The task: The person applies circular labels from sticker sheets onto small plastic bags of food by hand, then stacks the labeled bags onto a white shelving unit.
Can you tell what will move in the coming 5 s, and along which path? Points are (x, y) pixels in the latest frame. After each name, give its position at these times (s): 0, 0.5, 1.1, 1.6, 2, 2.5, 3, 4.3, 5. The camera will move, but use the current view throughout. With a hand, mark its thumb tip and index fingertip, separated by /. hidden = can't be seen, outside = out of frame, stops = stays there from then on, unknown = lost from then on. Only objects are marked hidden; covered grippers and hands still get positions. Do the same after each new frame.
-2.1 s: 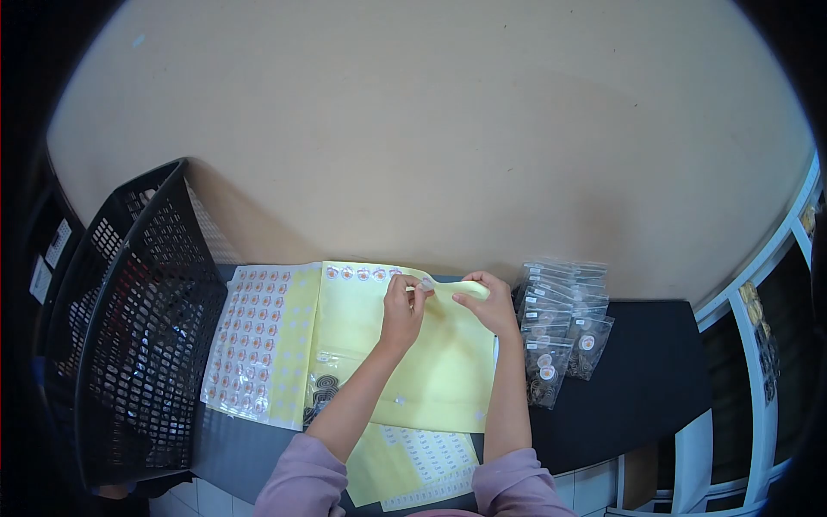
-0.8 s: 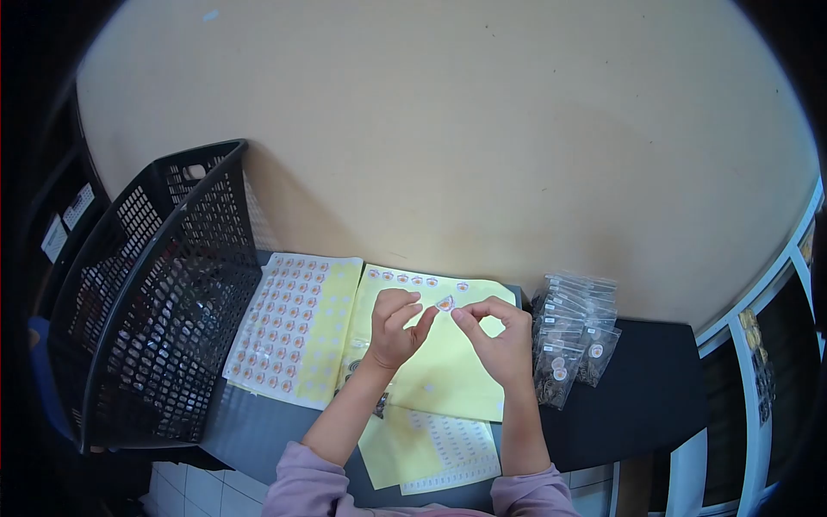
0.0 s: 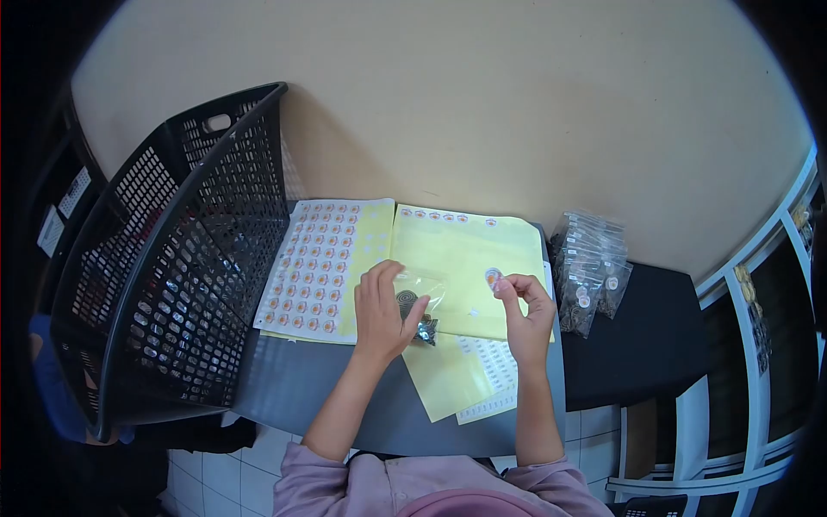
clear zip bag of dark striped snacks: (417, 309) (420, 302) (419, 306) (420, 306) (419, 304) (429, 301) (429, 314) (588, 334) (620, 297)
round white and red sticker: (494, 277) (443, 318) (431, 313) (429, 312) (426, 308) (433, 313) (432, 322) (567, 348) (612, 305)
left hand: (430, 299)/(398, 266) (432, 331)/(400, 285) (434, 336)/(421, 294) (434, 337)/(420, 295) (432, 333)/(415, 291) (437, 334)/(407, 285) (429, 320)/(413, 291) (536, 372)/(519, 320) (382, 398)/(355, 378)
right hand: (497, 284)/(497, 283) (453, 320)/(454, 316) (440, 306)/(437, 303) (437, 307)/(435, 302) (432, 312)/(432, 299) (441, 314)/(472, 291) (438, 330)/(473, 295) (557, 367)/(568, 348) (604, 319)/(621, 306)

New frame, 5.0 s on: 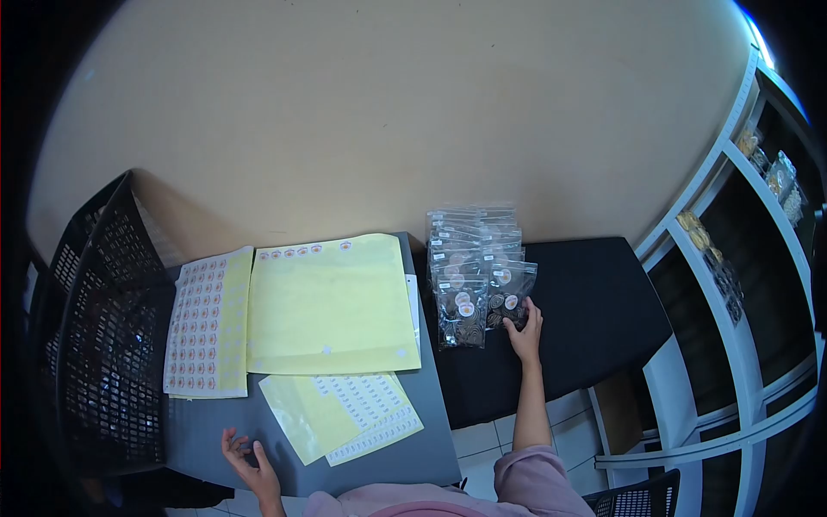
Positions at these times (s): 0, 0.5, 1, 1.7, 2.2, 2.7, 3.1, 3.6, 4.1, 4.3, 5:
clear zip bag of dark striped snacks: hidden hidden hidden hidden hidden hidden (111, 394) (71, 387) hidden (67, 368) (218, 426)
left hand: (254, 446)/(224, 430) (257, 444)/(229, 426) (224, 456)/(217, 446) outside outside outside outside outside (196, 508)/(198, 499) (196, 505)/(202, 489) (216, 402)/(197, 372)
right hand: (505, 321)/(525, 301) (505, 319)/(532, 295) (489, 291)/(491, 293) unknown

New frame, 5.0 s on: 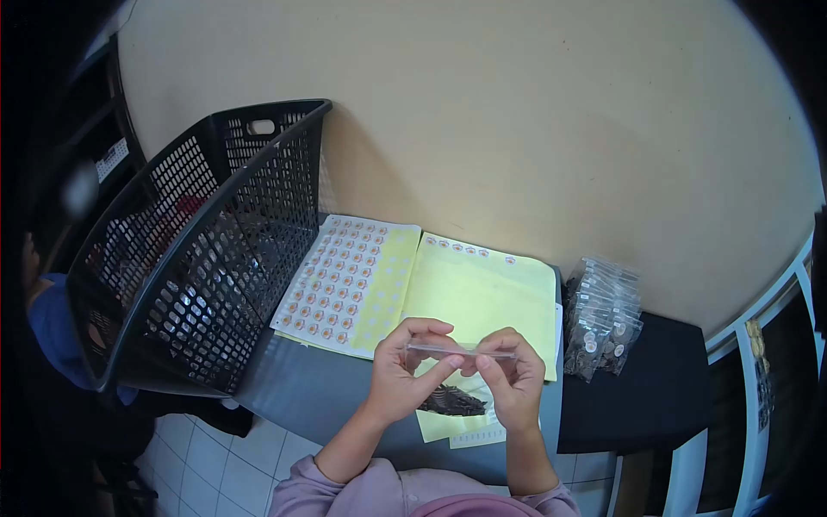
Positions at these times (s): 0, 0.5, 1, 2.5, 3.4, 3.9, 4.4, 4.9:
clear zip bag of dark striped snacks: (454, 385) (425, 368) (422, 353) (449, 318) (444, 309) (449, 311) (449, 328) (483, 361)
left hand: (459, 361)/(448, 328) (427, 341)/(413, 308) (428, 336)/(401, 293) (450, 301)/(423, 241) (443, 302)/(429, 251) (451, 304)/(423, 234) (451, 315)/(429, 246) (482, 353)/(476, 280)
right hand: (476, 360)/(479, 353) (438, 346)/(441, 340) (436, 335)/(440, 331) (480, 306)/(470, 302) (466, 306)/(470, 303) (469, 305)/(470, 306) (465, 317)/(467, 317) (502, 349)/(502, 351)

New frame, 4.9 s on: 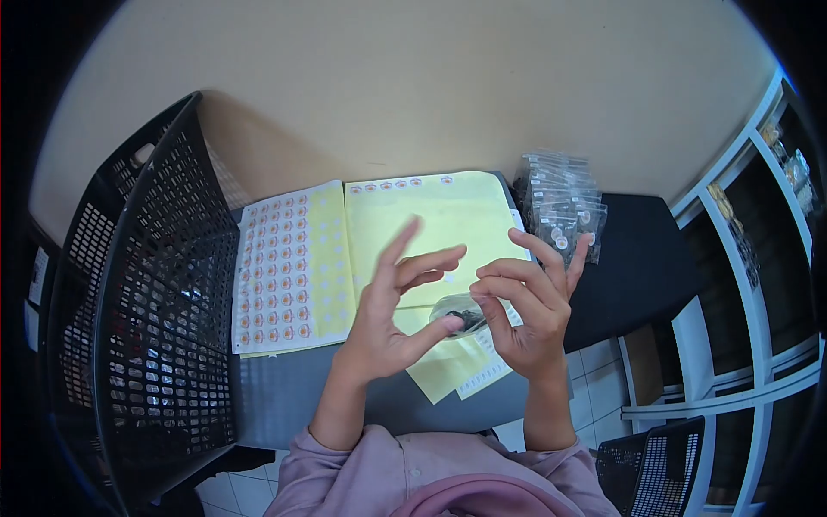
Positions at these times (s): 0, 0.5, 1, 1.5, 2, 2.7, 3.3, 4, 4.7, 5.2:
clear zip bag of dark striped snacks: (461, 313) (385, 290) (405, 311) (406, 313) (410, 313) (453, 292) (439, 293) (440, 285) (420, 310) (391, 276)
small white rectangular label: hidden hidden hidden (455, 312) (452, 316) (424, 297) (406, 316) (408, 303) (381, 279) (356, 262)
left hand: (457, 306)/(417, 221) (382, 274)/(393, 274) (409, 290)/(423, 290) (408, 291)/(427, 290) (408, 290)/(426, 291) (428, 316)/(421, 284) (423, 332)/(404, 296) (434, 328)/(414, 290) (397, 305)/(390, 286) (400, 291)/(394, 277)
right hand: (477, 290)/(480, 294) (461, 323)/(479, 292) (443, 332)/(470, 305) (447, 327)/(460, 310) (451, 322)/(455, 319) (423, 306)/(428, 303) (404, 328)/(411, 327) (402, 336)/(412, 310) (440, 324)/(458, 278) (433, 269)/(436, 253)

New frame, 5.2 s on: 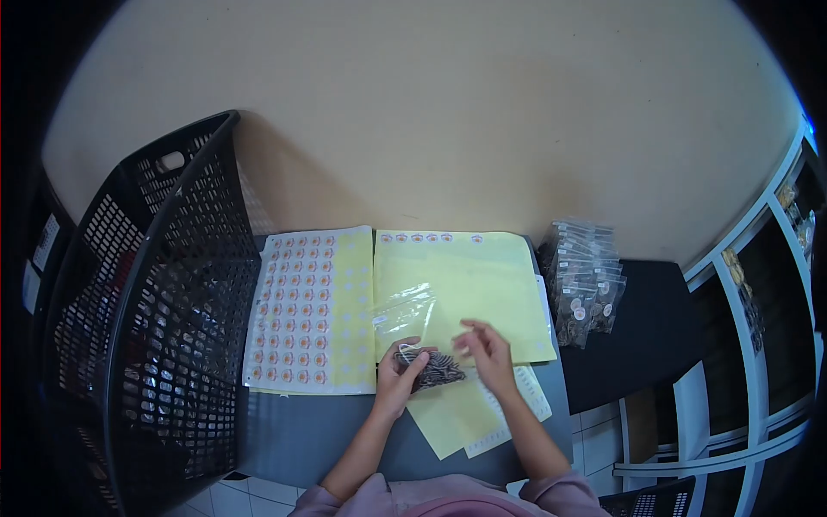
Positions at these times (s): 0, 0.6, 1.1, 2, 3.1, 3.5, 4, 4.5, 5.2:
round white and red sticker: (477, 238) (477, 238) (477, 238) (479, 238) (483, 231) (483, 228) (486, 225) (491, 219) (479, 248)
left hand: (424, 356)/(419, 340) (405, 346)/(406, 335) (407, 348)/(406, 336) (410, 349)/(403, 337) (411, 349)/(404, 335) (411, 350)/(403, 335) (409, 350)/(404, 336) (409, 350)/(403, 336) (411, 360)/(406, 337)
right hand: (459, 339)/(463, 322) (477, 249)/(486, 231) (476, 249)/(483, 233) (479, 243)/(481, 240) (485, 232)/(488, 230) (489, 227)/(492, 226) (491, 225)/(494, 225) (496, 218)/(498, 216) (486, 255)/(489, 255)

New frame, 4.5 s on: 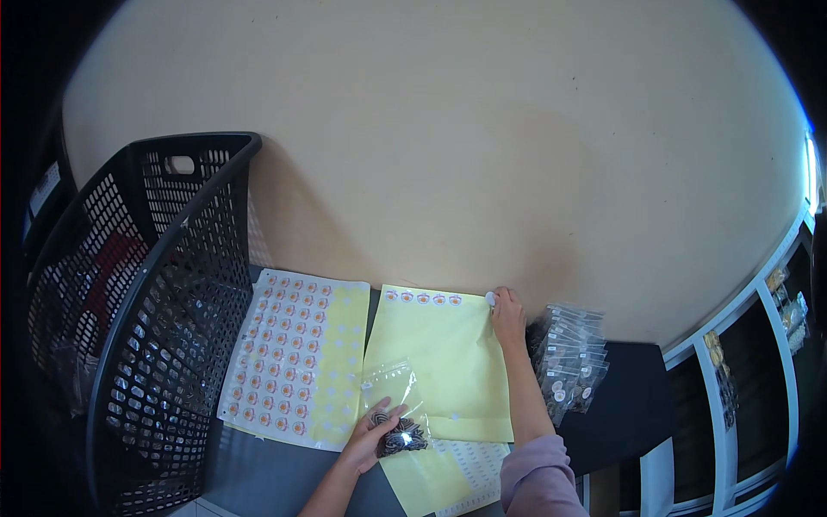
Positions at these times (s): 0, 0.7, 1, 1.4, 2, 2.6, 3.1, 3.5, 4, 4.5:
clear zip bag of dark striped snacks: (395, 408) (402, 414) (406, 415) (426, 430) (432, 434) (432, 436) (457, 449) (560, 451) (586, 399) (584, 393)
round white and red sticker: (491, 299) (479, 332) (425, 426) (431, 446) (431, 446) (437, 447) (459, 463) (552, 462) (585, 406) (584, 403)
small white rectangular label: (367, 385) (369, 386) (380, 388) (404, 396) (413, 401) (420, 401) (438, 413) (561, 423) (583, 377) (580, 375)
left hand: (395, 418)/(388, 401) (395, 427)/(391, 402) (402, 440)/(406, 414) (413, 455)/(422, 427) (418, 458)/(426, 432) (418, 456)/(427, 432) (441, 473)/(452, 445) (483, 493)/(483, 446) (450, 507)/(441, 481) outside
right hand: (496, 297)/(498, 295) (485, 338)/(487, 340) (442, 433)/(430, 426) (445, 456)/(435, 449) (440, 461)/(433, 445) (430, 475)/(444, 437) (488, 478)/(527, 442) (534, 479)/(547, 464) (578, 420)/(587, 413) (580, 417)/(595, 409)

